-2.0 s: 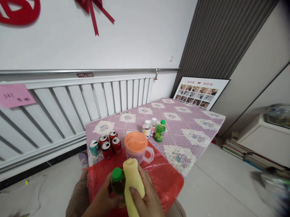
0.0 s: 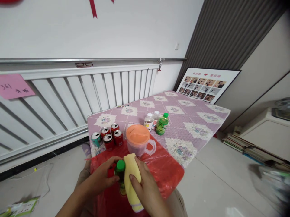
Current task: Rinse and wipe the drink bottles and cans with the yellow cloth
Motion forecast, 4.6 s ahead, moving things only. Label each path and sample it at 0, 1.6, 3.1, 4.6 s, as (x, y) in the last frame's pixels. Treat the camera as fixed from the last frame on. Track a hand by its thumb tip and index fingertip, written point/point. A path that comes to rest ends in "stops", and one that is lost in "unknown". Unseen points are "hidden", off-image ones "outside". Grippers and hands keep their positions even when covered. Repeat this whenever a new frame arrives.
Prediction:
yellow cloth: (133, 180) (137, 174) (135, 177) (133, 174)
left hand: (116, 178)/(124, 159) (120, 178)/(122, 157) (116, 177)/(118, 154) (115, 177)/(120, 159)
right hand: (135, 174)/(135, 156) (137, 179)/(137, 163) (136, 172)/(133, 156) (134, 169)/(129, 153)

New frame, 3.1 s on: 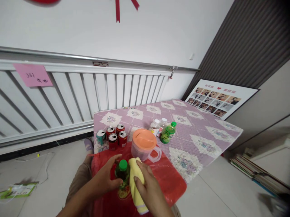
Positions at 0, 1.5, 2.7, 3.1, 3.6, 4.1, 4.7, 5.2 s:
yellow cloth: (137, 183) (136, 178) (132, 187) (130, 182) (132, 186) (130, 185) (129, 183) (130, 181)
left hand: (118, 179)/(122, 156) (117, 179)/(124, 161) (121, 176)/(121, 161) (115, 179)/(125, 159) (121, 176)/(119, 156) (118, 176)/(120, 158) (117, 177)/(120, 157) (116, 178)/(121, 153)
right hand: (138, 177)/(136, 160) (137, 174)/(134, 157) (133, 184)/(135, 168) (132, 180)/(136, 162) (133, 183)/(135, 166) (130, 183)/(133, 166) (129, 182)/(133, 165) (132, 181)/(134, 163)

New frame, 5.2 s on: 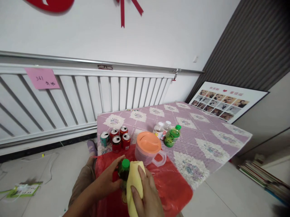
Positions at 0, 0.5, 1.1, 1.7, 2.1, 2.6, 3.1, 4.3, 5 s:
yellow cloth: (135, 186) (138, 187) (135, 189) (124, 164) (133, 175) (137, 187) (133, 191) (131, 182) (132, 184)
left hand: (120, 182)/(125, 157) (122, 181)/(122, 156) (123, 180)/(123, 163) (125, 178)/(126, 159) (124, 178)/(126, 161) (120, 180)/(122, 152) (123, 178)/(124, 162) (123, 178)/(123, 163) (122, 180)/(127, 161)
right hand: (137, 186)/(139, 167) (139, 186)/(141, 170) (137, 187)/(139, 170) (126, 169)/(120, 151) (135, 167)/(136, 153) (139, 180)/(143, 165) (135, 183)/(137, 169) (134, 176)/(138, 160) (135, 176)/(141, 161)

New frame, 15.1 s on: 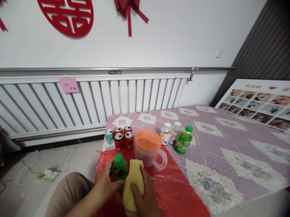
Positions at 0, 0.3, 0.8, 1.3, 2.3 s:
green tea bottle: (120, 171) (120, 172) (114, 170) (106, 155) (123, 174)
yellow cloth: (134, 184) (131, 185) (137, 185) (122, 194) (139, 184)
left hand: (122, 179)/(119, 158) (121, 183)/(120, 158) (113, 167)/(111, 146) (107, 154)/(100, 140) (125, 184)/(121, 160)
right hand: (136, 183)/(140, 166) (133, 190)/(138, 168) (141, 179)/(137, 168) (131, 193)/(123, 177) (143, 181)/(146, 164)

